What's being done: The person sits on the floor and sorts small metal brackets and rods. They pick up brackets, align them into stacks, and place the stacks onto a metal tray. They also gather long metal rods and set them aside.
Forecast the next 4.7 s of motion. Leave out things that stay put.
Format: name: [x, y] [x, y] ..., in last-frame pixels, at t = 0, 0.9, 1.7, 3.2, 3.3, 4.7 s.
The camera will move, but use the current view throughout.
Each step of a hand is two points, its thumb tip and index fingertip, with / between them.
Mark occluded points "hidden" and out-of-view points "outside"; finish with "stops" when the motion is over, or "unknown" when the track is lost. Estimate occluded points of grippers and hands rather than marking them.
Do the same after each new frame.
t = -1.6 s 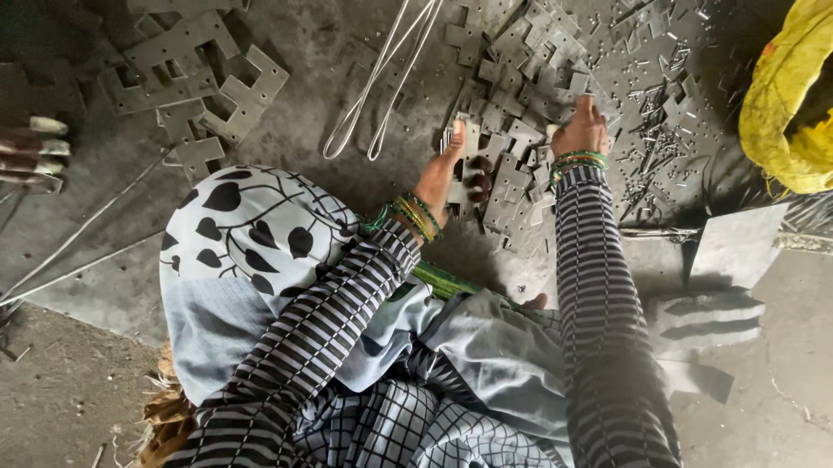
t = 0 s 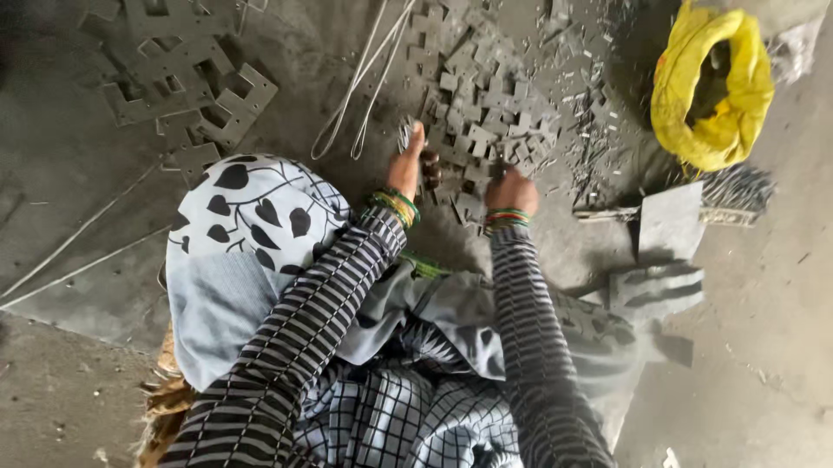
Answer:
first stack of notched metal brackets: [419, 159] [445, 158] [450, 155] [446, 148] [440, 149] [441, 155]
left hand: [418, 121]/[433, 140] [446, 125]/[461, 146] [448, 121]/[463, 139] [436, 116]/[459, 144] [428, 113]/[453, 141] [446, 123]/[461, 146]
right hand: [493, 178]/[504, 168] [638, 185]/[643, 175] [551, 169]/[568, 163] [462, 173]/[499, 168] [467, 173]/[495, 169] [498, 204]/[505, 198]

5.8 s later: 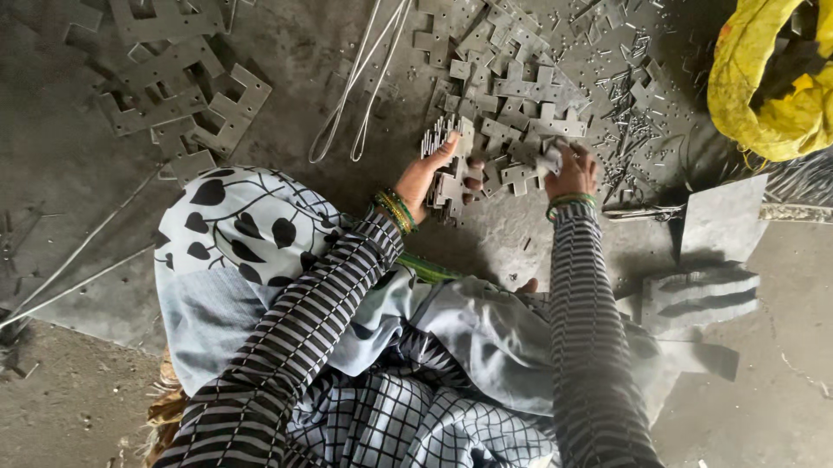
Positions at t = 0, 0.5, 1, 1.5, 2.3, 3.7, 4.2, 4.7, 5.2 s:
first stack of notched metal brackets: [449, 164] [451, 186] [462, 187] [438, 164] [441, 155] [423, 169] [422, 151] [421, 175] [469, 194]
left hand: [448, 135]/[471, 150] [463, 150]/[470, 149] [470, 158]/[483, 167] [446, 132]/[458, 134] [423, 128]/[457, 132] [428, 139]/[435, 134] [427, 130]/[445, 140] [423, 147]/[435, 151] [464, 162]/[477, 157]
right hand: [548, 178]/[562, 145] [557, 164]/[560, 154] [534, 201]/[541, 193] [553, 193]/[568, 173] [466, 200]/[482, 188] [518, 226]/[516, 226] [760, 196]/[750, 181] [496, 253]/[527, 239] [527, 156]/[536, 132]

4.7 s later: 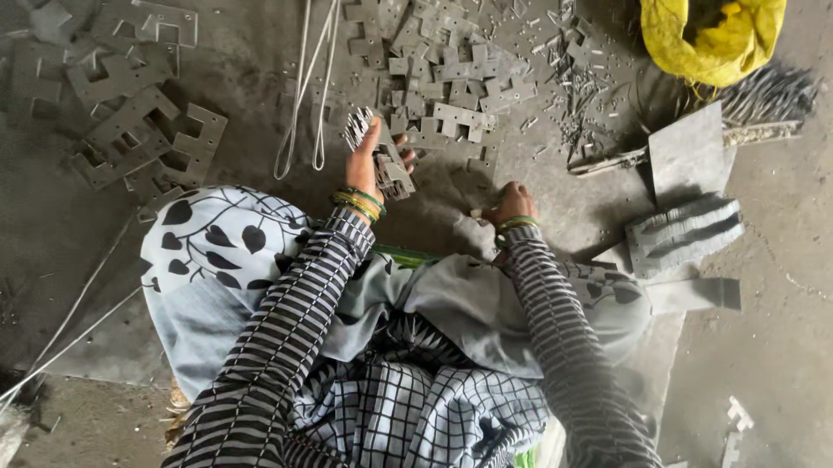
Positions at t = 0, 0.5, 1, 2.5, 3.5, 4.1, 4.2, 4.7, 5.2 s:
first stack of notched metal brackets: [380, 153] [429, 161] [378, 123] [405, 136] [396, 123] [337, 99] [340, 98] [344, 102] [362, 105]
flat E-shaped metal bracket: [465, 120] [465, 120] [444, 101] hidden hidden hidden hidden hidden hidden
flat E-shaped metal bracket: hidden hidden [511, 78] [462, 122] [406, 123] hidden hidden hidden hidden
left hand: [373, 125]/[389, 127] [414, 130]/[431, 124] [370, 98]/[387, 99] [386, 104]/[417, 122] [385, 101]/[414, 101] [327, 78]/[329, 77] [331, 78]/[332, 77] [339, 82]/[341, 78] [357, 87]/[363, 78]
right hand: [479, 216]/[506, 196] [483, 114]/[486, 88] [466, 120]/[465, 113] [503, 97]/[507, 74] [470, 90]/[471, 49] [445, 102]/[446, 79] [417, 129]/[415, 98] [443, 167]/[446, 139] [458, 132]/[454, 126]

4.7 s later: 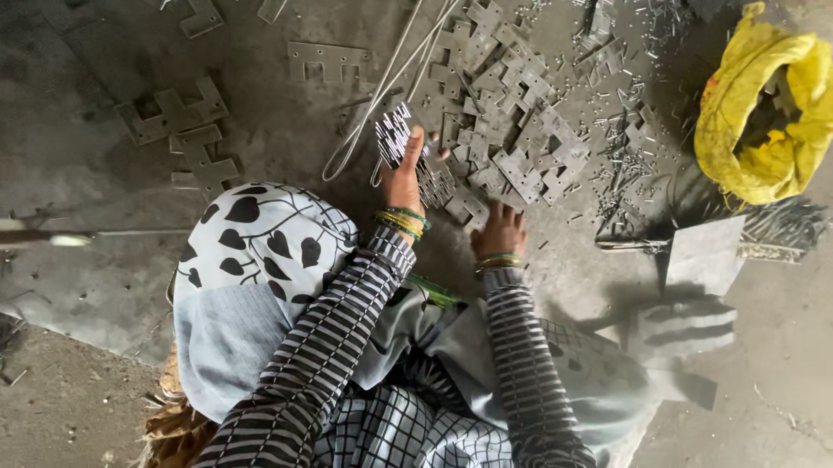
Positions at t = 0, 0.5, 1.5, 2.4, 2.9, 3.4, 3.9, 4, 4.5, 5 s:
first stack of notched metal brackets: [413, 155] [427, 163] [469, 201] [511, 264] [473, 265] [479, 261] [478, 255] [479, 254] [604, 303] [630, 361]
flat E-shaped metal bracket: hidden hidden [505, 218] [513, 243] hidden hidden hidden hidden hidden hidden
left hand: [416, 138]/[415, 129] [432, 146]/[435, 134] [452, 178]/[461, 174] [480, 196]/[484, 204] [448, 203]/[459, 223] [436, 243]/[461, 211] [435, 246]/[455, 213] [434, 246]/[452, 209] [540, 297]/[546, 252] [576, 334]/[614, 314]
right hand: [479, 231]/[490, 206] [511, 209]/[506, 200] [502, 234]/[520, 229] [550, 258]/[555, 224] [452, 257]/[476, 243] [467, 277]/[487, 239] [457, 262]/[499, 236] [463, 266]/[498, 234] [574, 310]/[594, 268] [593, 371]/[643, 360]

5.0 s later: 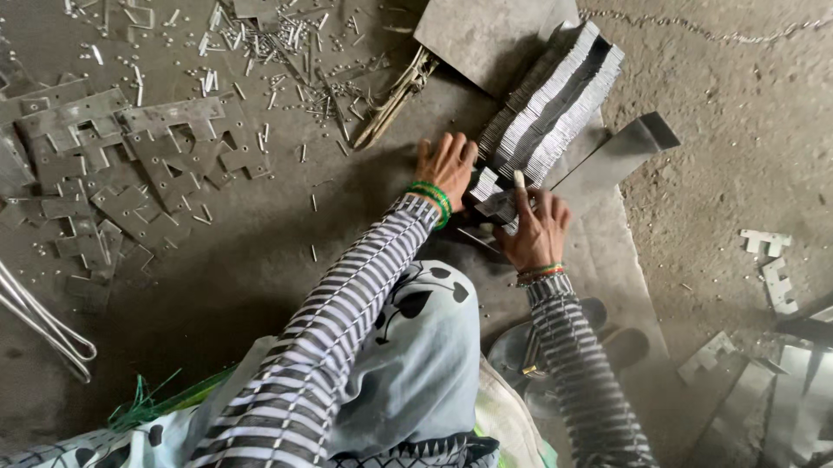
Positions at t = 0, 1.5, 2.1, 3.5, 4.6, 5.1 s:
first stack of notched metal brackets: [495, 192] [353, 216] stops
second stack of notched metal brackets: hidden hidden hidden [65, 266] [3, 270] [57, 241]
left hand: [455, 201]/[472, 145] outside outside [22, 238]/[71, 231] outside/[33, 235] [11, 222]/[85, 221]
right hand: [486, 228]/[520, 173] [51, 249]/[6, 206] [166, 200]/[154, 169] [152, 105]/[93, 49] [171, 164]/[142, 118] [179, 188]/[180, 167]

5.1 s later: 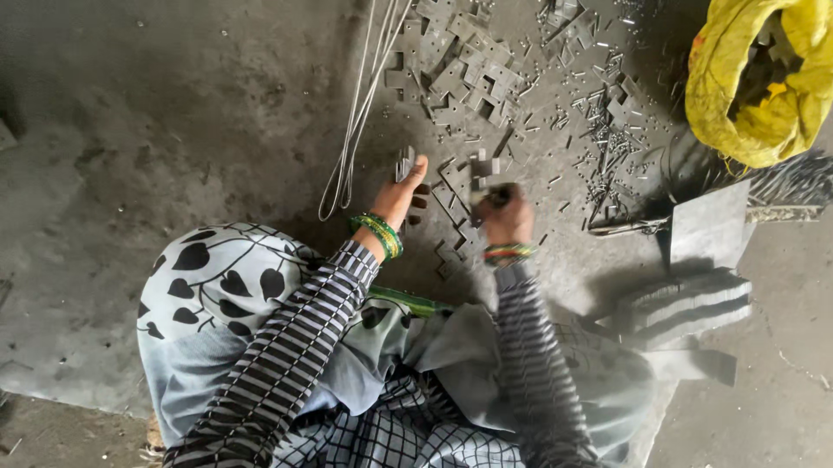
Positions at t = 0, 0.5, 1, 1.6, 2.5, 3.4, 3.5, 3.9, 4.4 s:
second stack of notched metal brackets: [410, 182] [414, 198] [408, 195] [415, 174] [393, 187] [417, 201] [428, 201] [440, 197] [411, 157]
flat E-shaped metal bracket: hidden hidden hidden hidden [453, 225] [484, 192] [490, 215] [442, 196] hidden
small notched metal bracket: [623, 101] [623, 101] [623, 101] [623, 101] [623, 101] [623, 101] [623, 101] [623, 101] [599, 21]
left hand: [422, 161]/[421, 176] [420, 163]/[428, 187] [418, 159]/[426, 179] [401, 150]/[432, 179] [389, 138]/[408, 151] [409, 157]/[437, 183] [422, 170]/[450, 191] [437, 161]/[461, 189] [404, 122]/[428, 144]
right hand: [481, 198]/[492, 187] [537, 180]/[521, 169] [531, 220]/[532, 182] [478, 207]/[501, 191] [453, 221]/[465, 213] [527, 177]/[531, 165] [531, 168]/[528, 138] [611, 89]/[662, 77] [593, 75]/[625, 65]

